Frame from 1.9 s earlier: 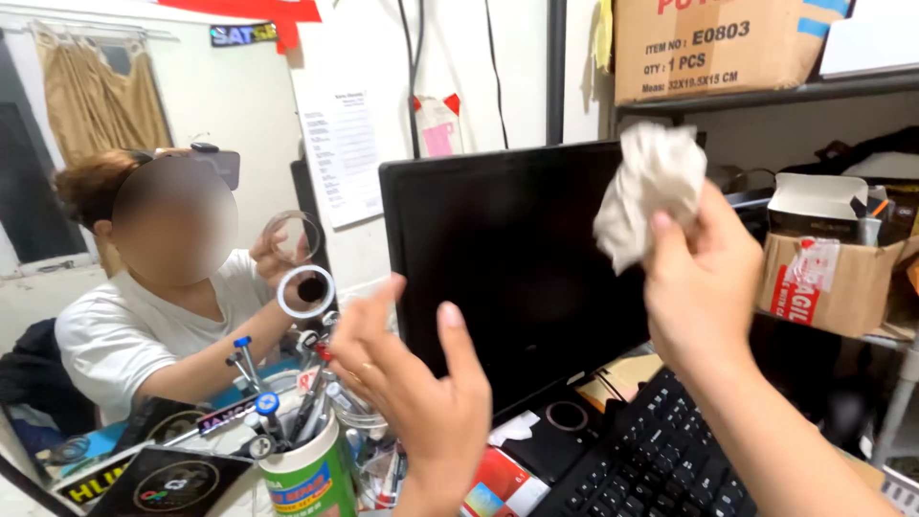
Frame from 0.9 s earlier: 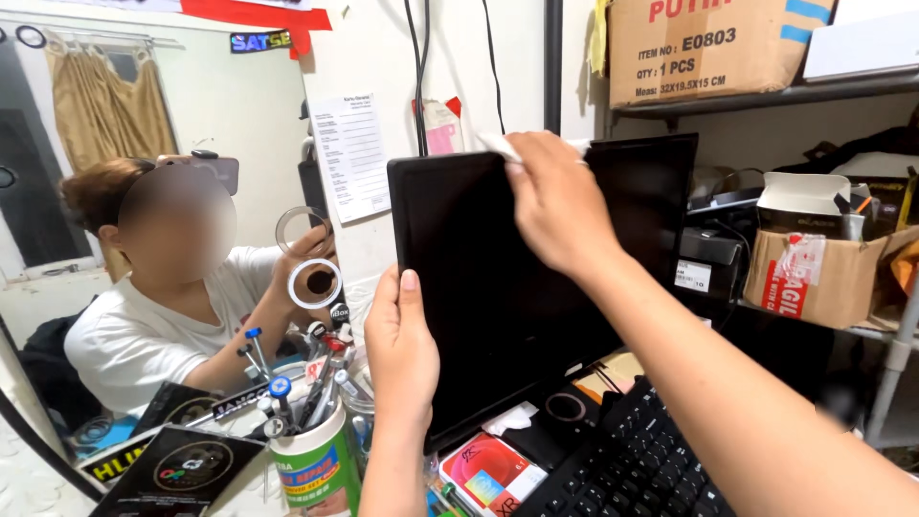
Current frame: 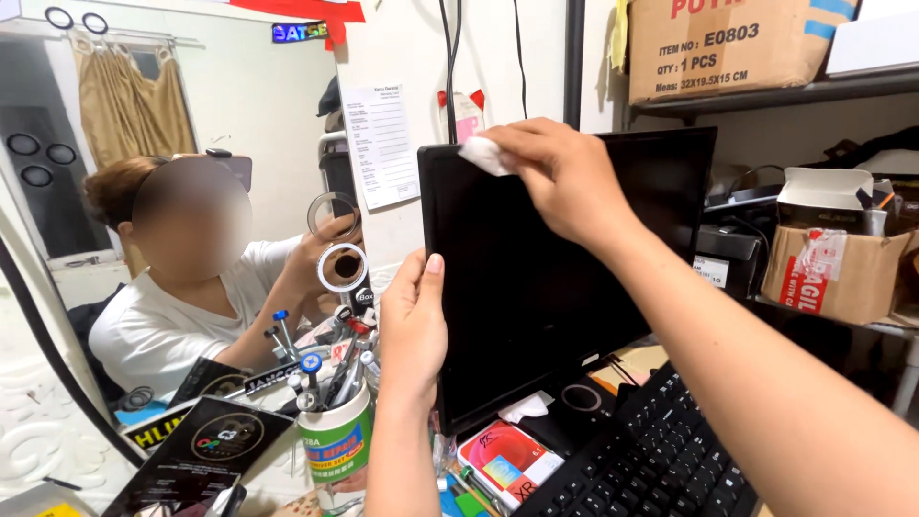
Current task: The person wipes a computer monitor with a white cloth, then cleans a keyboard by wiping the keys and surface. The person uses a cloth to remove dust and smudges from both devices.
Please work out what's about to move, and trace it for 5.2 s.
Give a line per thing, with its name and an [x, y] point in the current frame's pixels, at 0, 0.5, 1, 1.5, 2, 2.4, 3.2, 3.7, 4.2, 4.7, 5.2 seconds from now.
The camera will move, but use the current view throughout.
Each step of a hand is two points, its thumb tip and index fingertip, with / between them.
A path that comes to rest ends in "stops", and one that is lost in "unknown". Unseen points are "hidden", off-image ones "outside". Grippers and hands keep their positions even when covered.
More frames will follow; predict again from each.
crumpled white cloth: [484, 155] [485, 152] [524, 148] [552, 146] [489, 157] [531, 146] [463, 151] [516, 144] [598, 142] [581, 144] [637, 132]
left hand: [436, 256]/[451, 246] [430, 257]/[445, 240] [434, 256]/[453, 243] [436, 255]/[458, 249] [436, 258]/[453, 249] [437, 258]/[454, 248] [435, 254]/[436, 245] [434, 256]/[437, 244] [442, 262]/[441, 247] [439, 260]/[430, 248] [442, 257]/[444, 250]
right hand: [508, 160]/[487, 136] [522, 167]/[495, 129] [544, 151]/[532, 130] [564, 147]/[554, 131] [515, 163]/[495, 136] [566, 149]/[546, 127] [494, 158]/[476, 131] [547, 146]/[525, 127] [615, 140]/[601, 119] [607, 148]/[585, 126] [653, 137]/[641, 118]

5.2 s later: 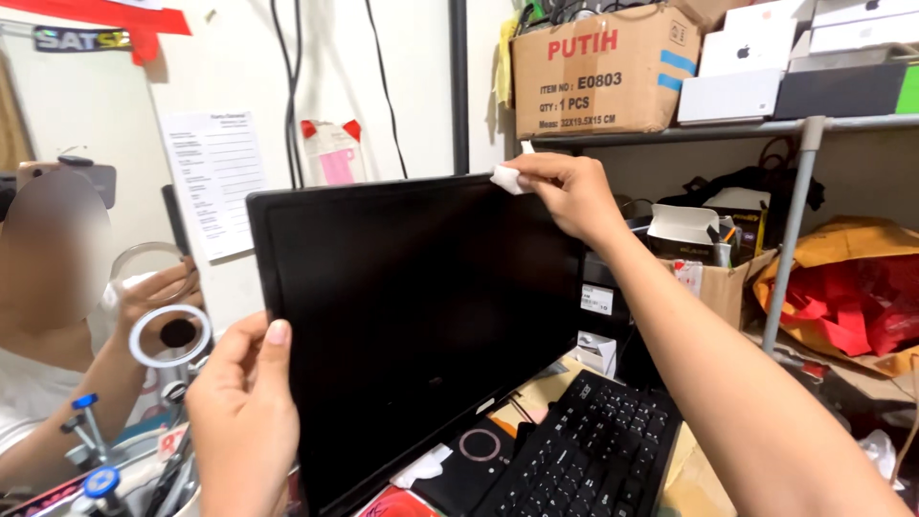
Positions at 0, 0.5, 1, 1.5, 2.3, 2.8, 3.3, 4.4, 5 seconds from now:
crumpled white cloth: [510, 177] [538, 175] [580, 165] [593, 200] [587, 293] [595, 229] [589, 340] [525, 408] [491, 424]
left hand: [282, 327]/[291, 316] [296, 323]/[294, 314] [280, 330]/[271, 315] [375, 185]/[349, 132] [443, 178]/[443, 180] [451, 182]/[448, 176] [459, 183]/[447, 183] stops
right hand: [526, 182]/[512, 163] [564, 182]/[540, 164] [591, 175]/[581, 160] [594, 205]/[590, 195] [590, 285]/[582, 277] [595, 231]/[586, 224] [584, 346]/[581, 338] [537, 391]/[530, 391] [505, 413]/[497, 407]

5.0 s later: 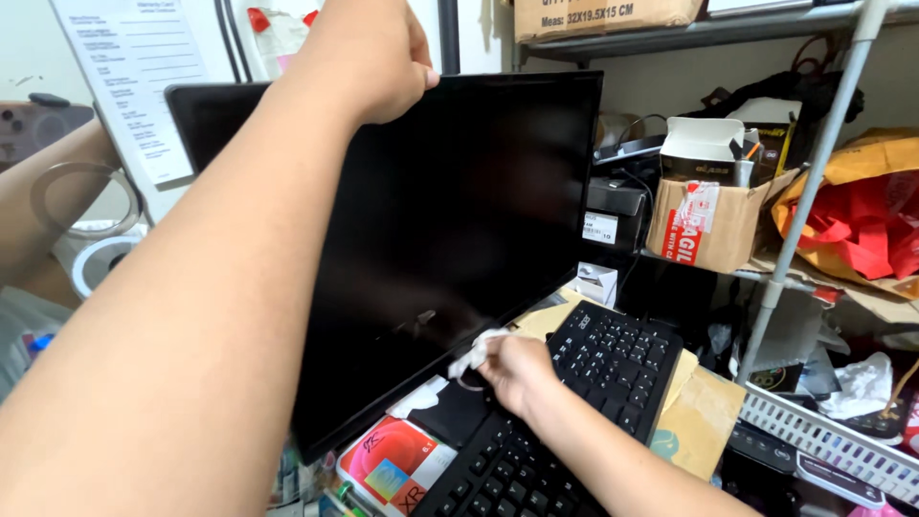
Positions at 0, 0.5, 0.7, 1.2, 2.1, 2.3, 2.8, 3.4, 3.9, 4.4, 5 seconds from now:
crumpled white cloth: [477, 353] [419, 388] [419, 387] [426, 386] [462, 243] [459, 226] [451, 184] [491, 159] [466, 142] [241, 243] [282, 142]
left hand: [431, 80]/[420, 78] [430, 77]/[422, 77] [435, 81]/[421, 77] [442, 76]/[431, 70] [446, 79]/[428, 72] [443, 79]/[425, 80] [440, 78]/[420, 74] [440, 78]/[423, 71] [414, 80]/[424, 64] [362, 89]/[352, 76] [349, 91]/[356, 80]
right hand: [491, 343]/[483, 336] [439, 376]/[429, 370] [437, 378]/[428, 373] [433, 382]/[425, 378] [459, 249]/[459, 233] [358, 335]/[331, 311] [456, 200]/[456, 185] [483, 167]/[485, 155] [465, 154]/[467, 140] [310, 243]/[284, 227] [310, 180]/[305, 169]

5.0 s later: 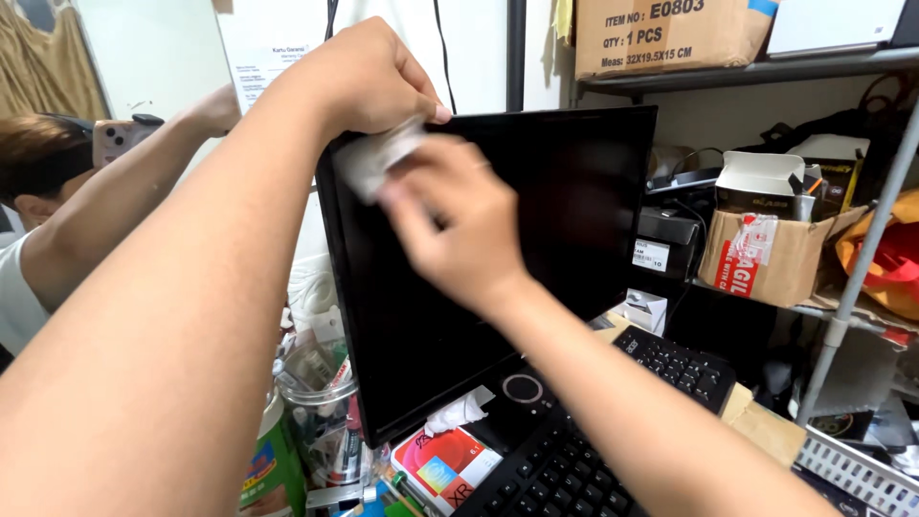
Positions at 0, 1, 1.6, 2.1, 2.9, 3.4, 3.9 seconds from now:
crumpled white cloth: [376, 158] [340, 293] [508, 149] [513, 202] [476, 310] [472, 327] [467, 352]
right hand: [395, 190]/[393, 181] [374, 300]/[364, 289] [513, 143]/[519, 139] [513, 205]/[519, 195] [479, 317]/[481, 312] [468, 338]/[468, 329] [474, 353]/[468, 340]

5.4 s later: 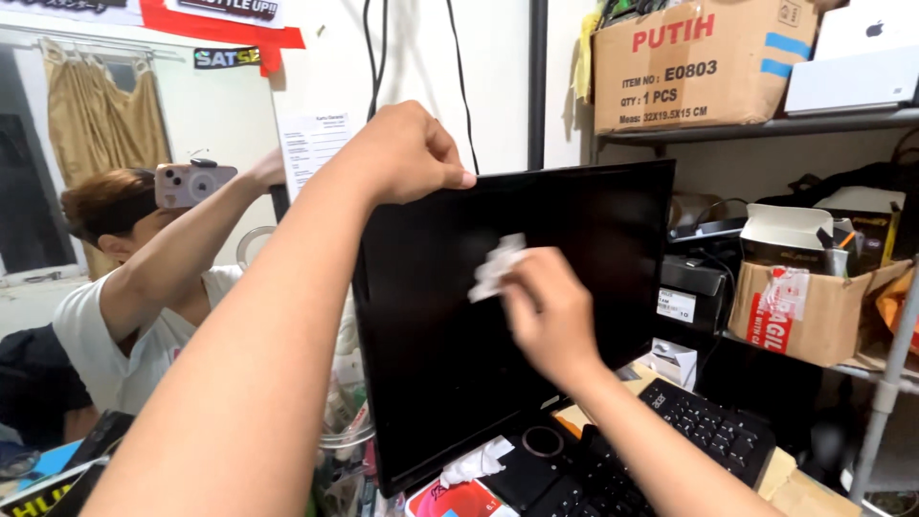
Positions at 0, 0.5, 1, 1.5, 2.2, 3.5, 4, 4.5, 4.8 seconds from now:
crumpled white cloth: [497, 267] [609, 216] [641, 179] [658, 284] [553, 354] [511, 389] [548, 350] [379, 335] [376, 238]
right hand: [512, 284]/[511, 275] [606, 218]/[611, 213] [640, 178]/[643, 175] [655, 283]/[657, 276] [566, 361]/[551, 357] [526, 388]/[519, 377] [555, 355]/[554, 347] [410, 342]/[398, 335] [395, 250]/[390, 234]

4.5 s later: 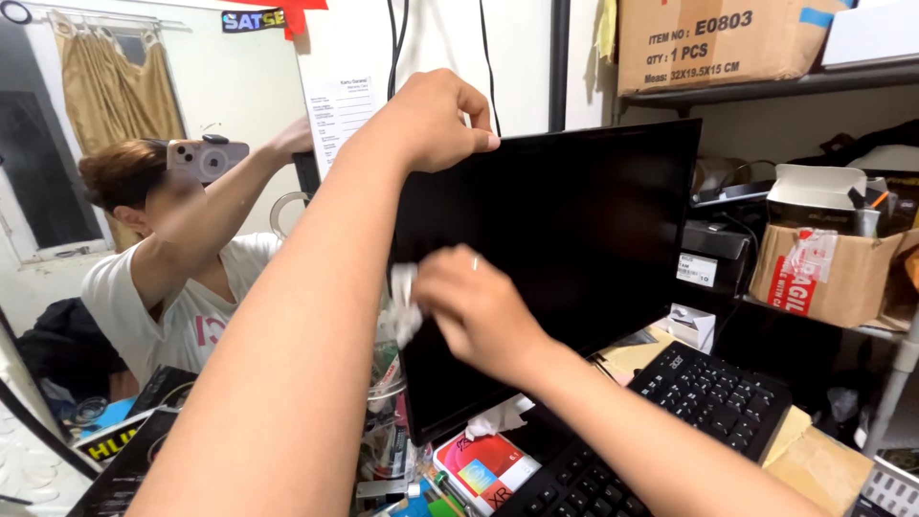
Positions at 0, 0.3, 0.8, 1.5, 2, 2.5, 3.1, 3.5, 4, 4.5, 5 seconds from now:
crumpled white cloth: [404, 299] [399, 202] [602, 146] [645, 145] [680, 205] [680, 239] [573, 344] [593, 332] [555, 356] [570, 365] [603, 441]
left hand: [491, 145]/[473, 146] [484, 141]/[477, 138] [483, 144]/[466, 147] [473, 144]/[466, 146] [475, 141]/[466, 141] [479, 142]/[466, 147] [482, 138]/[477, 138] [481, 138]/[473, 141] [485, 137]/[473, 140] [491, 134]/[480, 130] [492, 133]/[499, 88]
right hand: [434, 306]/[422, 298] [418, 214]/[413, 197] [602, 145]/[608, 137] [643, 146]/[647, 139] [680, 207]/[688, 205] [675, 241]/[680, 233] [581, 350]/[581, 351] [596, 335]/[590, 330] [559, 360]/[561, 351] [576, 364]/[572, 358] [638, 464]/[609, 439]

